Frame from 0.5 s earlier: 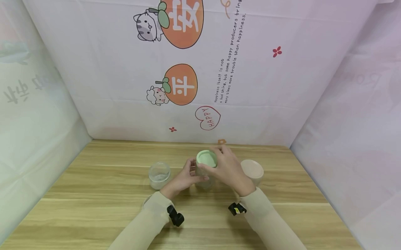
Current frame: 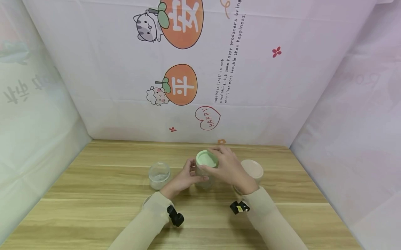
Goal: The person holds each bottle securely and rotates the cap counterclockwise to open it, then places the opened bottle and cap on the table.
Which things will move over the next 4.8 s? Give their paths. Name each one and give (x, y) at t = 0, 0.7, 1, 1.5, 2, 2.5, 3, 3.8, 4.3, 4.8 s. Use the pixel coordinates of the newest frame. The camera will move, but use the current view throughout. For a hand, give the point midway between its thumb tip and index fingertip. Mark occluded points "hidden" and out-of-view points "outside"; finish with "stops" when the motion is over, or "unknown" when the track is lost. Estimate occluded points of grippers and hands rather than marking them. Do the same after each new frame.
light green jar lid: (207, 160) (207, 160) (207, 159) (207, 160) (207, 160) (207, 159) (207, 159) (209, 157) (213, 161) (217, 167)
right hand: (208, 158) (210, 158) (211, 158) (208, 160) (206, 158) (207, 159) (208, 158) (210, 156) (213, 160) (215, 167)

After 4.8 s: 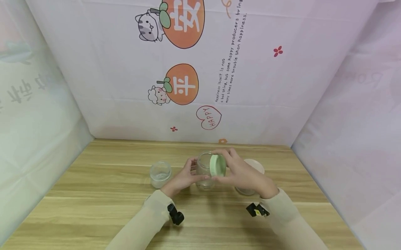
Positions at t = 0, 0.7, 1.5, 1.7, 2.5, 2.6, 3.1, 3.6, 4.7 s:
light green jar lid: (218, 167) (215, 183) (214, 203) (213, 203) (211, 207) stops
left hand: (208, 166) (208, 167) (207, 167) (207, 167) (207, 167) (207, 167) (207, 167) (208, 164) (218, 155)
right hand: (216, 166) (220, 180) (217, 199) (216, 200) (212, 205) (212, 205) (212, 206) (212, 202) (238, 174)

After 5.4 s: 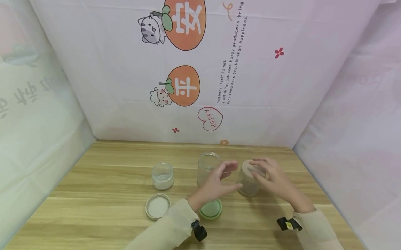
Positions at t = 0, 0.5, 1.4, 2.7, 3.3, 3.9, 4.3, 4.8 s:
left hand: (244, 174) (247, 180) (253, 178) stops

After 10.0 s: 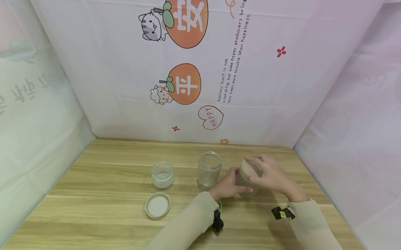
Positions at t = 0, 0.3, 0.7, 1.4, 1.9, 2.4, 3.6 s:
beige jar lid: (253, 169) (253, 168) (256, 167) (259, 171) (265, 180) (266, 199) (256, 211)
right hand: (252, 167) (253, 167) (253, 166) (258, 169) (265, 175) (267, 198) (262, 211)

